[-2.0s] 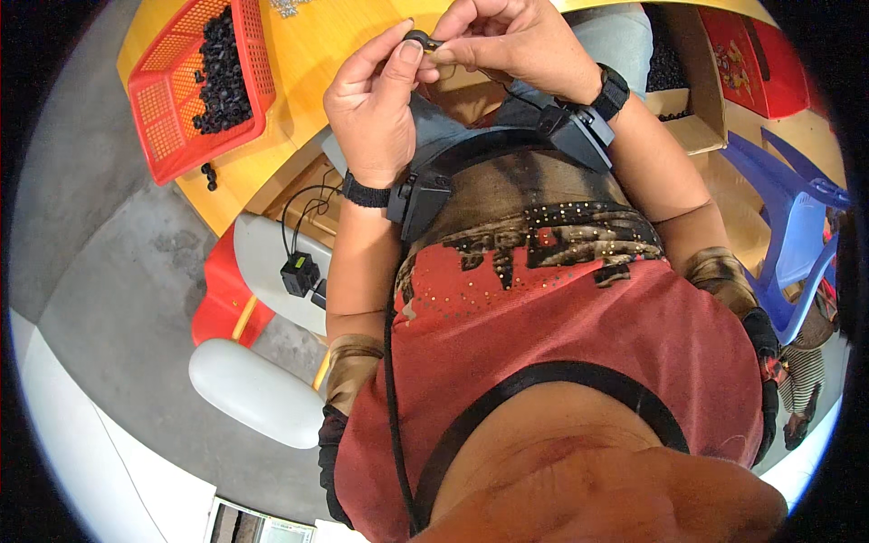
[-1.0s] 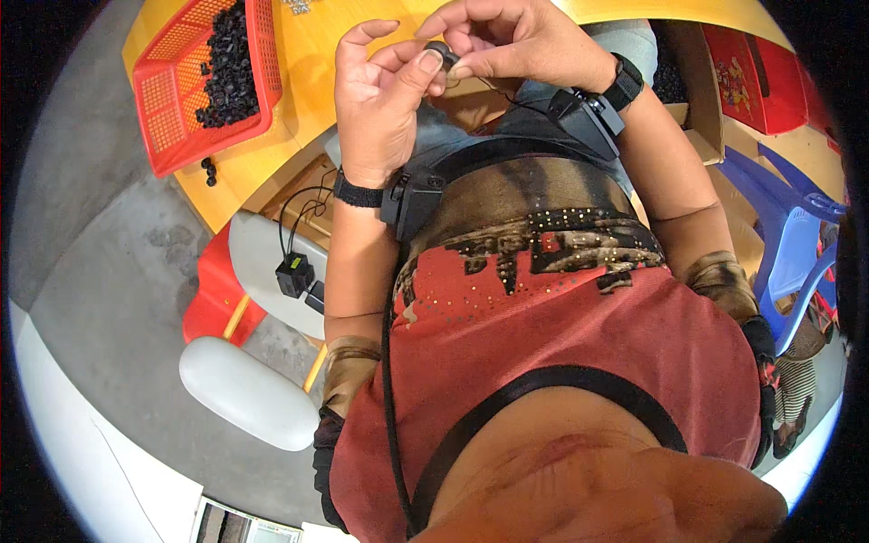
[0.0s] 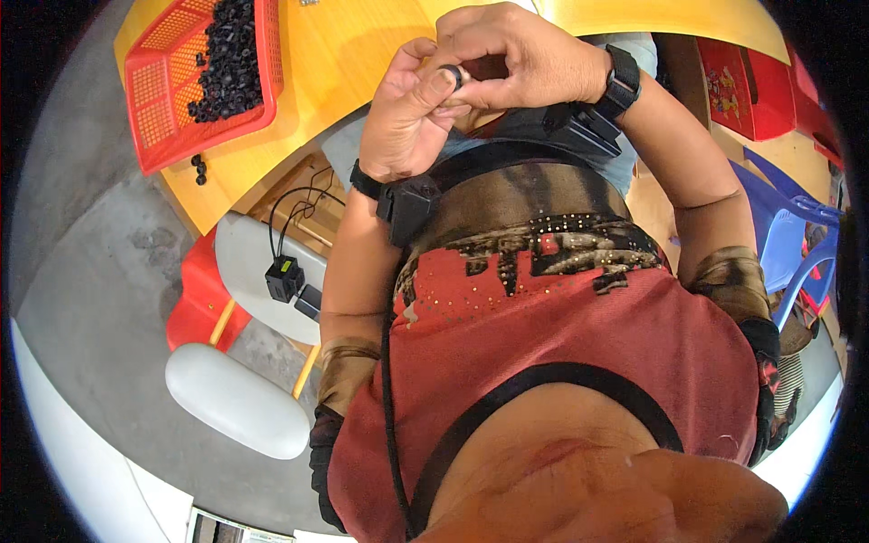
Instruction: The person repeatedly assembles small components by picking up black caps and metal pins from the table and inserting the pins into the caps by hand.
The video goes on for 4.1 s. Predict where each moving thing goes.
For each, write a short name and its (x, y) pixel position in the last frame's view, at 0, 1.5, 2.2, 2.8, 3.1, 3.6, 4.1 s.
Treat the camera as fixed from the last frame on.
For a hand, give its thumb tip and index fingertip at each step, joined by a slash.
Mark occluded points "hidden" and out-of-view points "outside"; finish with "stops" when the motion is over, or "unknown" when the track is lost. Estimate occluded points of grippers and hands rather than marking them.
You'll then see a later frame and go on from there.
round black plastic cap: (452, 75) hidden (415, 43) (416, 46) (410, 61) (413, 73) (395, 50)
left hand: (440, 79)/(435, 43) (395, 58)/(413, 50) (393, 49)/(419, 38) (389, 63)/(423, 31) (395, 84)/(408, 42) (389, 85)/(408, 42) (356, 61)/(404, 35)
right hand: (457, 98)/(436, 75) (434, 68)/(422, 46) (424, 48)/(415, 26) (383, 77)/(355, 31) (365, 91)/(366, 67) (369, 94)/(375, 61) (413, 62)/(387, 29)

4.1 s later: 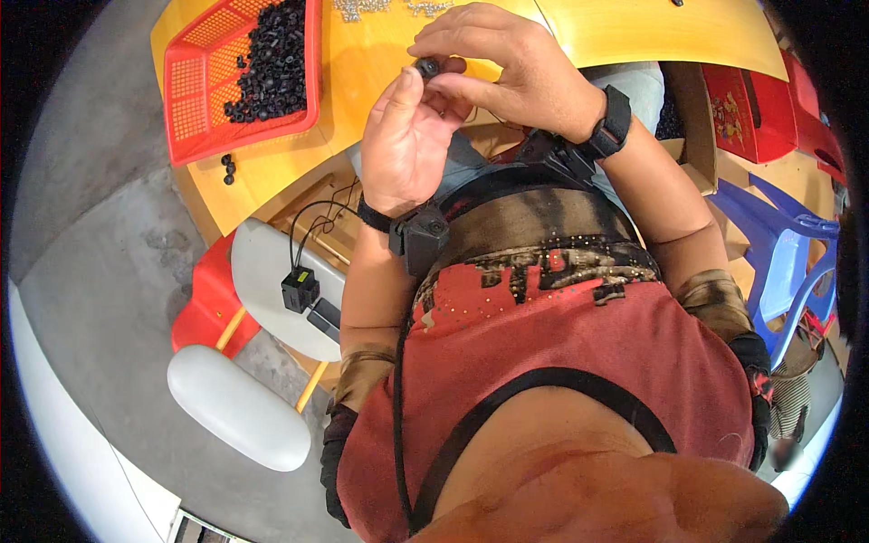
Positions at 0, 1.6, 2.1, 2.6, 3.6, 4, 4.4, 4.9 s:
left hand: (392, 73)/(436, 54) (415, 77)/(432, 67) (413, 72)/(424, 64) (408, 70)/(418, 62) (402, 75)/(412, 65) (401, 73)/(410, 63) (419, 65)/(430, 55) (415, 68)/(427, 59)

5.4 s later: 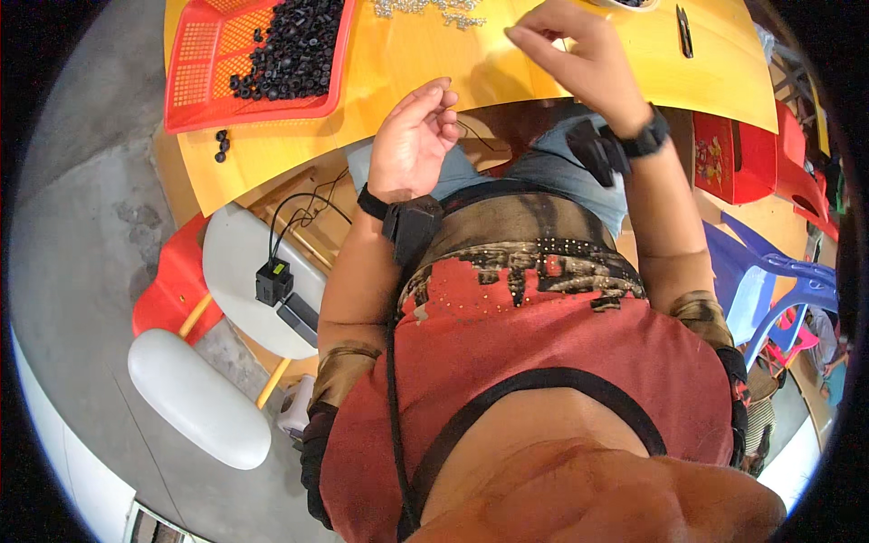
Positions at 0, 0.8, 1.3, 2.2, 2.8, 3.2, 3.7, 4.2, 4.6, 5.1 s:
left hand: (434, 91)/(444, 83) (424, 87)/(432, 85) (425, 89)/(432, 85) (429, 90)/(438, 86) (435, 89)/(442, 87) (433, 89)/(440, 87) (251, 108)/(262, 91) (204, 92)/(203, 90) (247, 69)/(238, 66) (212, 77)/(212, 74)
right hand: (514, 31)/(522, 32) (467, 39)/(463, 17) (456, 41)/(459, 26) (466, 53)/(467, 39) (468, 48)/(472, 42) (457, 42)/(459, 35) (492, 70)/(493, 59) (479, 74)/(476, 63) (494, 81)/(489, 70) (482, 82)/(480, 71)

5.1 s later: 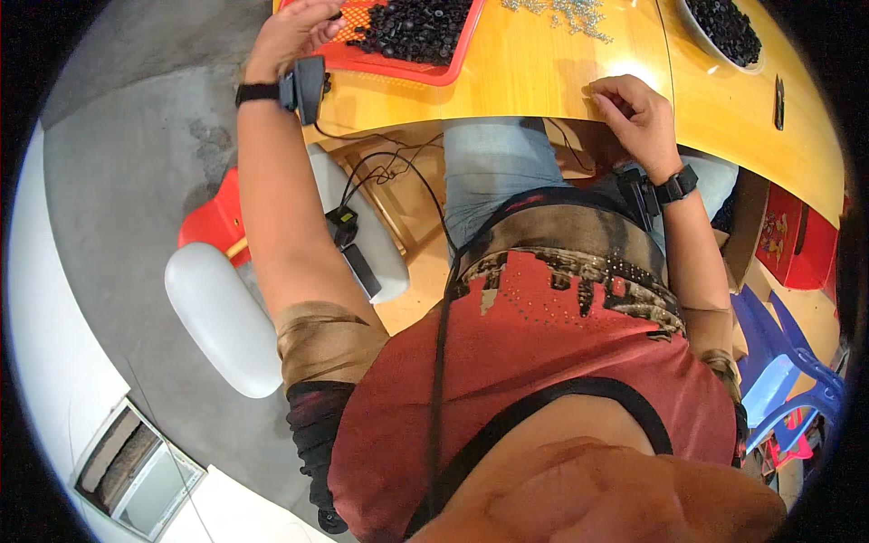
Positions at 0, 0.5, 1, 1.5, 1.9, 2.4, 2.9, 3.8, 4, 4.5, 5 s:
round black plastic cap: (334, 15) (524, 67) (587, 90) (586, 90) (592, 101) (595, 103) (591, 101) (585, 96) (584, 88) (581, 81) (579, 80)
small silver metal pin: hidden (608, 77) (616, 95) (615, 100) (610, 101) (607, 106) (600, 105) (588, 98) (587, 90) (584, 85) (582, 83)
left hand: (335, 16)/(335, 13) (503, 62)/(527, 51) (567, 86)/(588, 73) (585, 101)/(587, 75) (576, 99)/(590, 82) (583, 103)/(593, 88) (578, 102)/(596, 87) (573, 91)/(586, 83) (570, 85)/(584, 77) (567, 78)/(580, 70) (564, 74)/(577, 69)
right hand: (598, 99)/(598, 87) (616, 86)/(612, 77) (624, 103)/(621, 93) (623, 106)/(619, 95) (621, 107)/(618, 97) (616, 113)/(613, 102) (606, 114)/(614, 98) (690, 89)/(694, 88) (717, 60)/(720, 62) (724, 44)/(734, 56) (723, 58)/(730, 55)

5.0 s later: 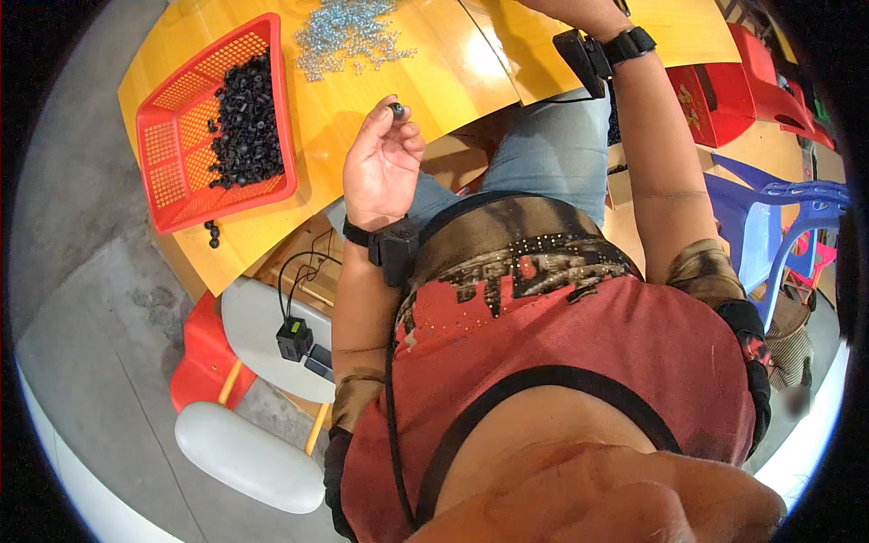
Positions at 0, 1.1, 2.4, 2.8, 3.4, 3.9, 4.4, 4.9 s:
round black plastic cap: (395, 110) (390, 107) (418, 114) (420, 118) (428, 118) stops
small silver metal pin: (399, 111) (394, 108) (423, 114) (425, 119) hidden hidden hidden hidden
small black plastic insert: hidden hidden (467, 93) (447, 109) stops
left hand: (379, 115)/(389, 102) (376, 110)/(385, 100) (398, 120)/(407, 105) (403, 127)/(414, 108) (412, 125)/(420, 106) stops
right hand: outside outside (473, 97)/(467, 84) (458, 112)/(449, 96) (453, 116)/(448, 105) stops

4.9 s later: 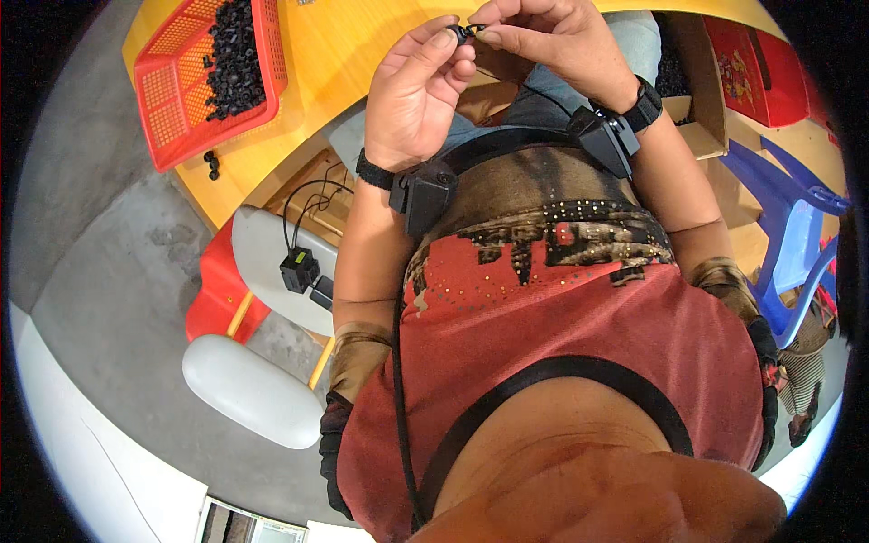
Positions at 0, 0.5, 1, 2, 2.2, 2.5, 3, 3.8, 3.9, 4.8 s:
left hand: (438, 40)/(447, 21) (435, 40)/(444, 17) (437, 36)/(442, 15) (435, 39)/(446, 16) (436, 39)/(445, 16) (437, 41)/(441, 16) (433, 39)/(434, 14) (429, 38)/(438, 12) (428, 39)/(438, 14) (433, 38)/(431, 13)

